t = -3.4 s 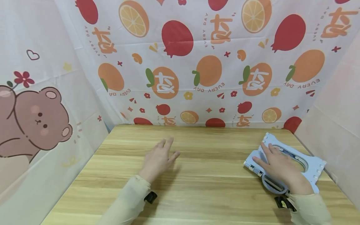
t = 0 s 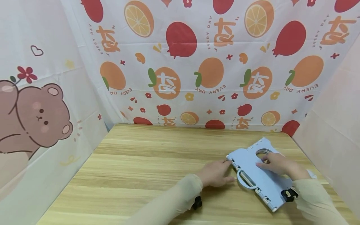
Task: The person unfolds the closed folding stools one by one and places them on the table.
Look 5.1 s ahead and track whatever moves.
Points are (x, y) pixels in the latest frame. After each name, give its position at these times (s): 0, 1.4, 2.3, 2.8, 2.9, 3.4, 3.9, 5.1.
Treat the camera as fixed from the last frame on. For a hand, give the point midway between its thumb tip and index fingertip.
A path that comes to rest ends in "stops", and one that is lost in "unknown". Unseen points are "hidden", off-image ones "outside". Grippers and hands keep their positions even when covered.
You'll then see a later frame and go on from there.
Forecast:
light blue plastic folding stool: (265, 173) (218, 172) (200, 171) (202, 171) (202, 172) (203, 172) (203, 171) (193, 163)
left hand: (225, 171) (187, 154) (171, 153) (166, 158) (165, 160) (166, 167) (166, 167) (159, 147)
right hand: (251, 165) (209, 170) (193, 168) (198, 168) (201, 170) (207, 184) (206, 192) (192, 184)

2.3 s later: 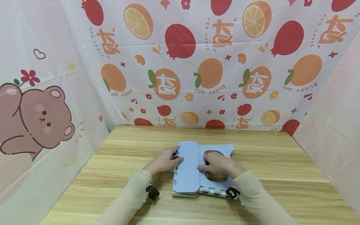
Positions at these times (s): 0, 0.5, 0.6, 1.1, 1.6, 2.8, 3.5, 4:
light blue plastic folding stool: (200, 170) (202, 171) (202, 171) (203, 171) (203, 171) (193, 163) (194, 157) (195, 153)
left hand: (171, 153) (167, 158) (165, 160) (166, 167) (166, 167) (159, 147) (164, 140) (168, 132)
right hand: (194, 168) (198, 167) (201, 169) (207, 183) (206, 191) (192, 183) (190, 178) (189, 174)

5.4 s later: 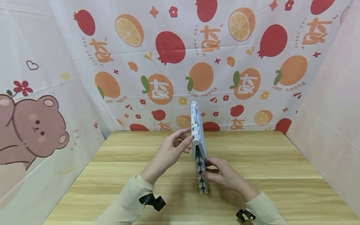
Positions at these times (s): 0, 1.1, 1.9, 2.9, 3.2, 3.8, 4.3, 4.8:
left hand: (183, 134) (195, 167) (193, 166) (183, 166) (180, 166) (177, 166) (175, 167) (163, 142)
right hand: (191, 169) (192, 174) (196, 173) (205, 172) (207, 172) (210, 172) (211, 173) (227, 144)

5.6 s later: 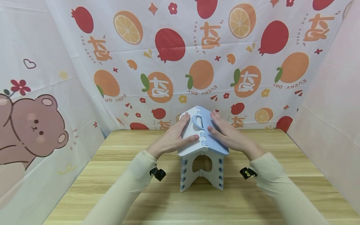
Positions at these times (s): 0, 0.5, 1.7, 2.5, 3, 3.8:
right hand: (201, 121) (198, 124) (198, 125) (198, 128) (198, 130) (199, 131)

